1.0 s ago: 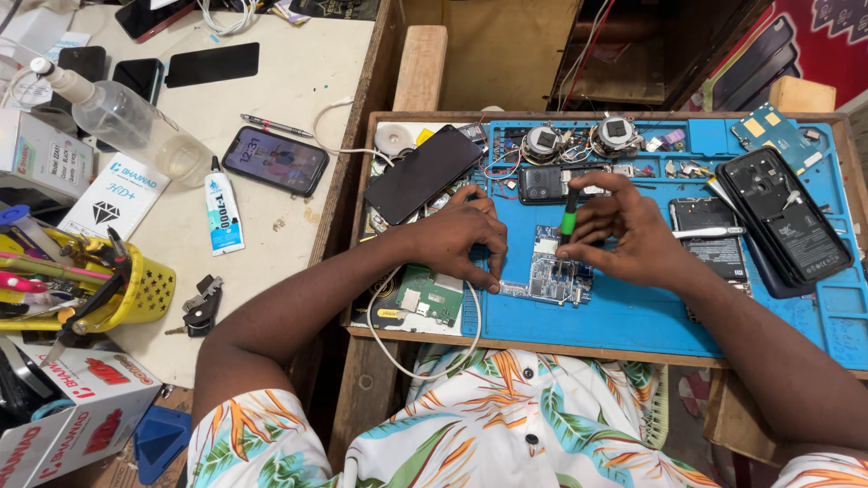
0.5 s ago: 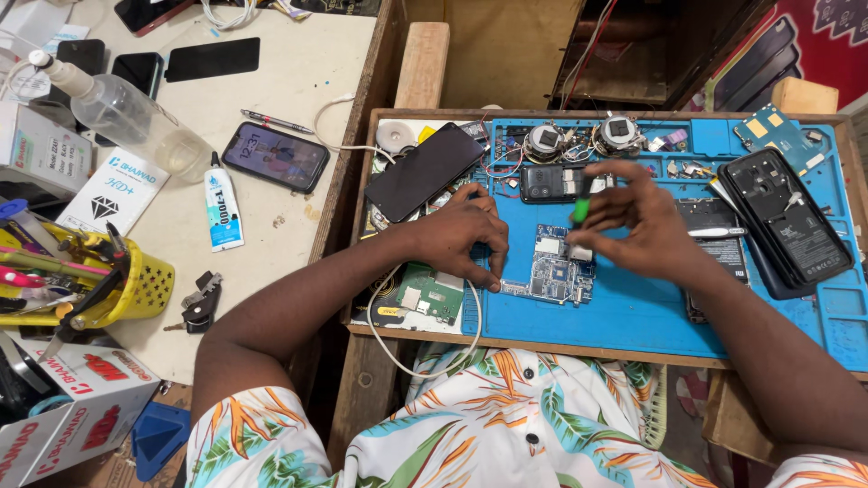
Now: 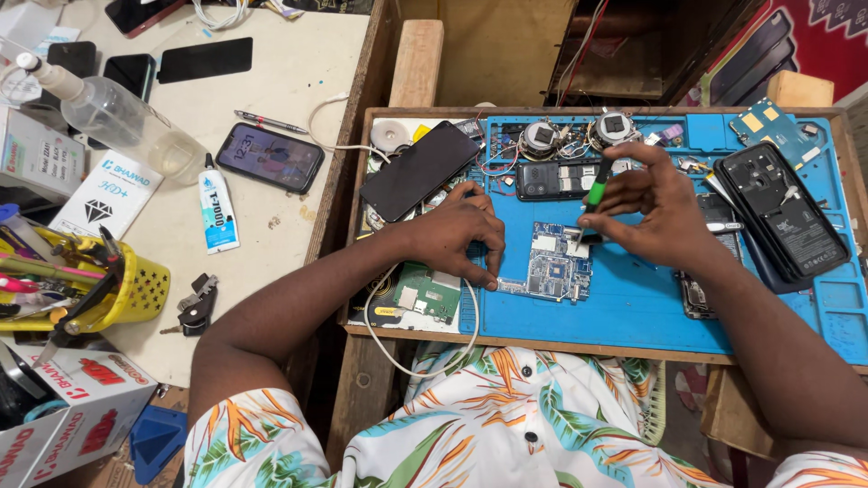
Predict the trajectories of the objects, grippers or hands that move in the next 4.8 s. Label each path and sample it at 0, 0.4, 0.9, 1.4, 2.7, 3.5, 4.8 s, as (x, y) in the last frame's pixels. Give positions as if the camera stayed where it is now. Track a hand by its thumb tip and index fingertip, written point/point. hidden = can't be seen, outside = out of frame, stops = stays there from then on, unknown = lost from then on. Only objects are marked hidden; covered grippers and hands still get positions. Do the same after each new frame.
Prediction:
green and black screwdriver: (595, 194) (589, 196) (570, 222) (573, 209) (566, 231) (564, 232) (578, 216)
right hand: (583, 228)/(603, 157) (578, 232)/(593, 162) (569, 250)/(573, 178) (568, 244)/(569, 169) (565, 260)/(575, 188) (564, 259)/(574, 187) (569, 254)/(580, 182)

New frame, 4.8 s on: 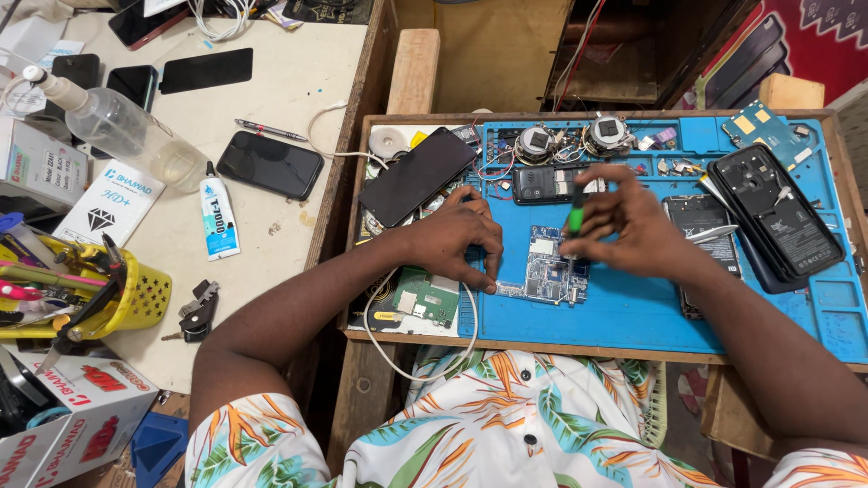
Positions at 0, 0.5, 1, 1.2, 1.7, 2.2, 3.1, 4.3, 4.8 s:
green and black screwdriver: (575, 218) (586, 209) (566, 229) (574, 216) (573, 223) (579, 199) (571, 213) stops
white-handled brush: (694, 240) (694, 240) (694, 240) (694, 240) (694, 240) (694, 240) (641, 239) (649, 229) (611, 249)
right hand: (567, 256)/(577, 185) (571, 245)/(589, 174) (564, 257)/(575, 185) (561, 255)/(573, 185) (562, 248)/(585, 188) (574, 227)/(585, 162) (606, 259)/(609, 242) (599, 267)/(584, 255) (582, 288)/(557, 277)

